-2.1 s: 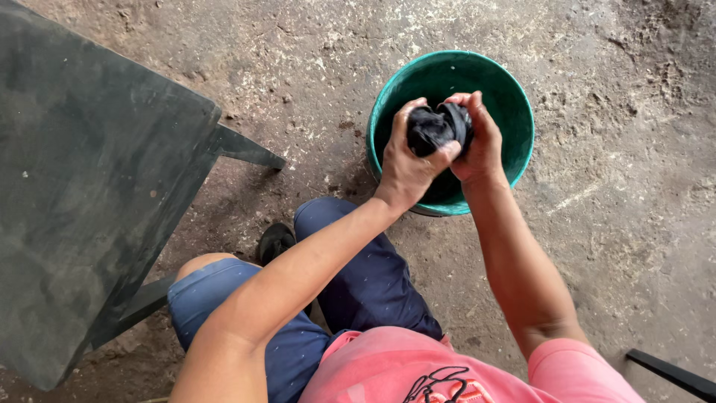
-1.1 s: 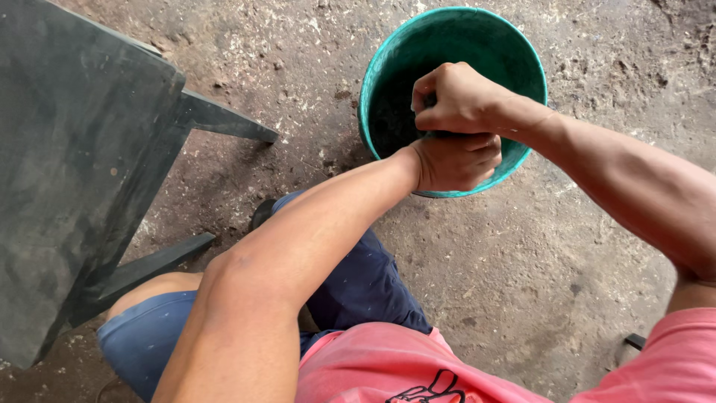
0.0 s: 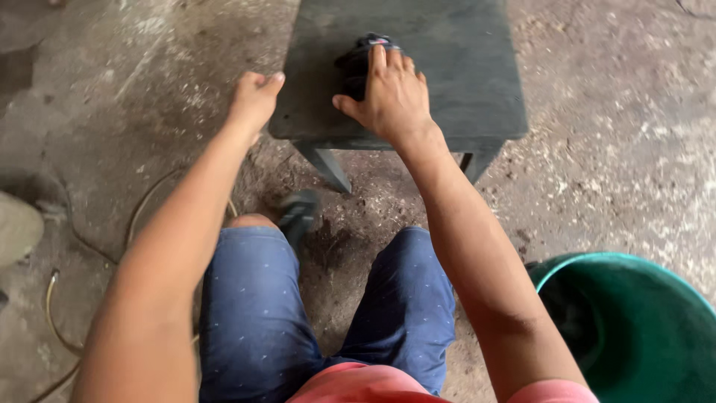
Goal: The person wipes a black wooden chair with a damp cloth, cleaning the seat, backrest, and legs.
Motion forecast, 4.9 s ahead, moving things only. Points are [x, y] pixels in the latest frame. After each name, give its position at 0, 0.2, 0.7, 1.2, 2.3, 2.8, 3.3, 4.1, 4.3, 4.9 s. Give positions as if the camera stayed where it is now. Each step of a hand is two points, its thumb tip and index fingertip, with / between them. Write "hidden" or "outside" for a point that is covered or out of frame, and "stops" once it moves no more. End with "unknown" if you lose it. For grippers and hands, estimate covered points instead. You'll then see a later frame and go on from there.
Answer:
dark grey printed cloth: [364, 62] [364, 60] [408, 65] [278, 76] [576, 79] [322, 148] [371, 114] [469, 46] [561, 7] [426, 67]
black wooden chair: [408, 56] [404, 53] [364, 32] [399, 24] [429, 93] [447, 73] [442, 75] [444, 76] [451, 87] [435, 86]
left hand: [281, 78]/[264, 77] [291, 61]/[285, 84] [274, 61]/[263, 68] [271, 78]/[303, 79] [322, 157]/[359, 152] [324, 152]/[368, 137] [328, 150]/[373, 149] [317, 140]/[362, 140] [317, 123]/[365, 118] [303, 127]/[355, 104]
right hand: [342, 102]/[377, 58] [344, 108]/[357, 57] [431, 106]/[424, 53] [287, 97]/[276, 55] [573, 83]/[592, 66] [348, 161]/[331, 127] unknown

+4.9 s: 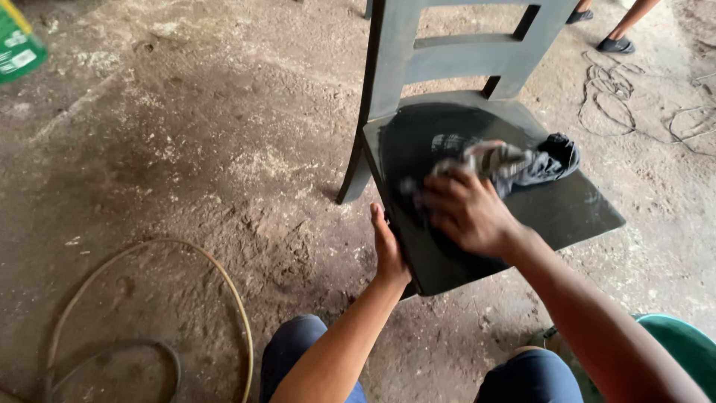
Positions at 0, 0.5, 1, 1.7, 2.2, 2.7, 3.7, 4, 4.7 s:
dark grey printed cloth: [509, 166] [517, 146] [512, 145] [518, 125] [505, 135] [514, 152] [493, 173] [531, 171] [545, 170]
black wooden chair: [479, 185] [491, 175] [493, 179] [498, 183] [494, 183] [483, 194] [468, 219] [467, 215] [460, 211]
left hand: [371, 208]/[414, 193] [396, 199]/[404, 199] [400, 202]/[406, 200] [403, 205]/[408, 202] [404, 206]/[404, 203] [399, 214]/[397, 212] [394, 161]/[386, 147] [403, 158]/[389, 144] [419, 171]/[402, 149]
right hand: [433, 218]/[419, 192] [441, 185]/[432, 163] [435, 183]/[430, 161] [410, 122]/[419, 115] [381, 137]/[379, 125] [414, 128]/[419, 119] [402, 143]/[409, 123] [460, 141]/[473, 136] [493, 129]/[503, 128]

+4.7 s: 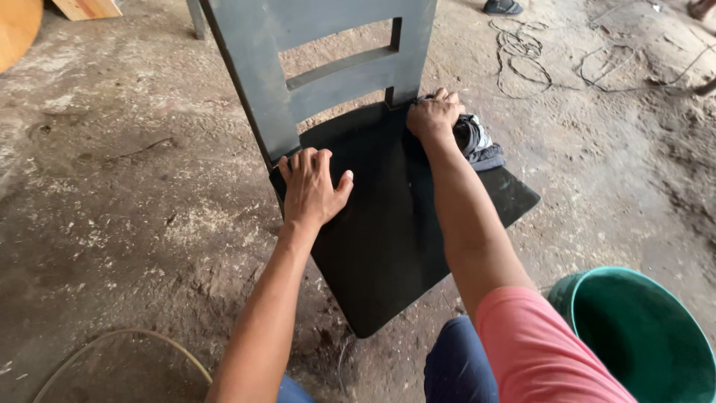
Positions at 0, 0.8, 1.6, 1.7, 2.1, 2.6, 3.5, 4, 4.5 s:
dark grey printed cloth: [470, 139] [459, 171] [466, 147] [444, 156] [450, 178] [429, 161] [436, 145] [438, 139] [443, 138]
black wooden chair: [397, 201] [400, 209] [408, 210] [409, 206] [406, 197] [401, 201] [404, 200] [408, 190] [407, 182]
left hand: [348, 175]/[327, 158] [350, 179]/[331, 160] [352, 177]/[333, 160] [350, 175]/[331, 158] [351, 167]/[330, 150] [344, 161]/[321, 144] [351, 165]/[327, 149] [353, 156]/[330, 139] [358, 144]/[331, 135]
right hand: [413, 113]/[423, 109] [404, 160]/[414, 139] [403, 137]/[406, 128] [382, 161]/[381, 148] [449, 194]/[442, 178] [333, 183]/[330, 170] [356, 122]/[375, 112] [360, 122]/[382, 115] [367, 158]/[369, 136]

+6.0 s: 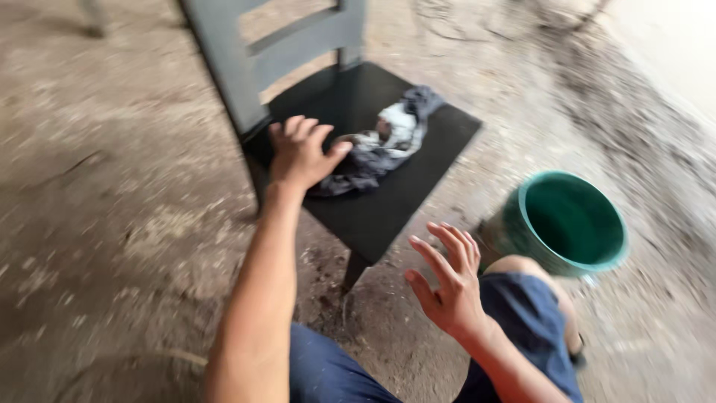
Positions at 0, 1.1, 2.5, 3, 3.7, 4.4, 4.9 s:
dark grey printed cloth: [383, 143] [388, 178] [463, 195] [462, 198] [456, 209] [441, 208] [437, 217]
black wooden chair: [352, 146] [545, 120] stops
left hand: [345, 146]/[327, 130] [332, 191]/[335, 173] [465, 190]/[462, 175] [472, 181]/[465, 153] [494, 155]/[500, 131] [498, 135]/[500, 114] [469, 134]/[464, 121]
right hand: [411, 274]/[415, 242] [400, 199]/[395, 180] [449, 209]/[451, 193] [470, 187]/[451, 184] [463, 190]/[459, 188] [434, 192]/[419, 195] [425, 189]/[409, 189]

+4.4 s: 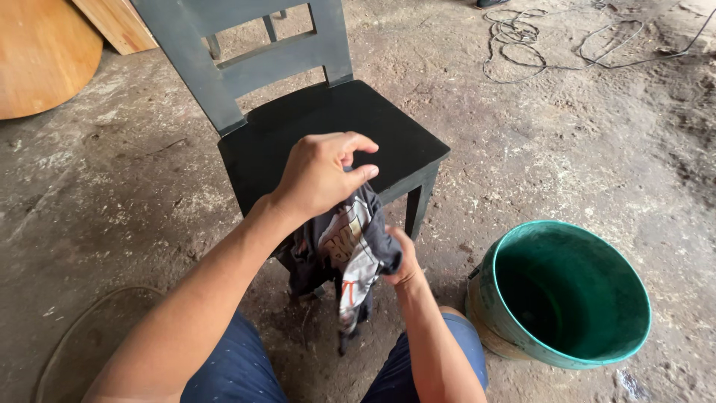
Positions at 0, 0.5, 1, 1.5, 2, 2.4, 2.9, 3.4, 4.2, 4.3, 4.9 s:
dark grey printed cloth: [345, 246] [368, 257] [411, 246] [434, 230] [432, 137] [343, 167] [419, 128] [304, 172] [394, 126] [371, 140] [311, 207]
black wooden chair: [327, 146] [327, 146] [318, 157] [295, 109] [286, 88] [283, 84] [281, 83] [299, 85] [301, 81] [302, 83] [333, 102]
left hand: [375, 173]/[373, 150] [395, 171]/[389, 158] [315, 239]/[305, 191] [299, 182]/[286, 141] [311, 123]/[288, 126] [309, 123]/[284, 122] [313, 116]/[290, 117] [308, 110]/[286, 113] [304, 105]/[281, 109] [305, 107]/[281, 109] [302, 101]/[276, 111]
right hand: [384, 232]/[366, 233] [383, 228]/[366, 225] [418, 228]/[404, 221] [458, 208]/[447, 199] [451, 126]/[444, 119] [355, 158]/[347, 152] [435, 113]/[426, 100] [283, 164]/[289, 156] [381, 117]/[372, 119] [344, 132]/[339, 132] [289, 204]/[293, 189]

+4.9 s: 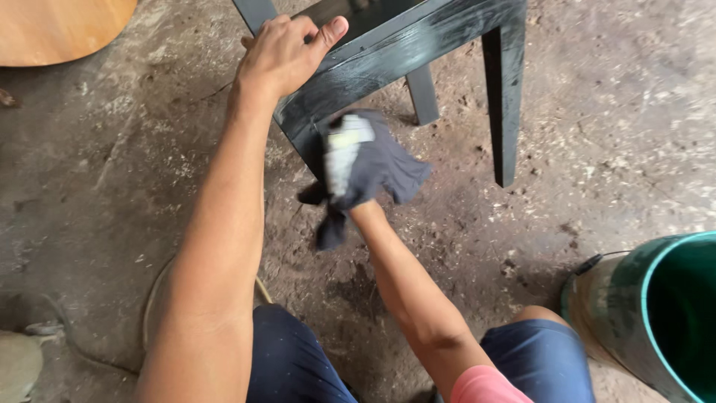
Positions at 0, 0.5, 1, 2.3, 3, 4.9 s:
dark grey printed cloth: [364, 166] [348, 206] [346, 182] [312, 150] [345, 245] [372, 241]
black wooden chair: [386, 28] [399, 46] [394, 34] [343, 31] [363, 48] hidden
left hand: [341, 28]/[311, 45] [346, 35]/[316, 38] [349, 49]/[317, 34] [311, 32]/[299, 27] [331, 42]/[317, 17] unknown
right hand: [338, 163]/[341, 144] [352, 174]/[355, 160] [362, 169]/[365, 159] [272, 148]/[277, 129] [319, 248]/[318, 224] [337, 249]/[365, 209]

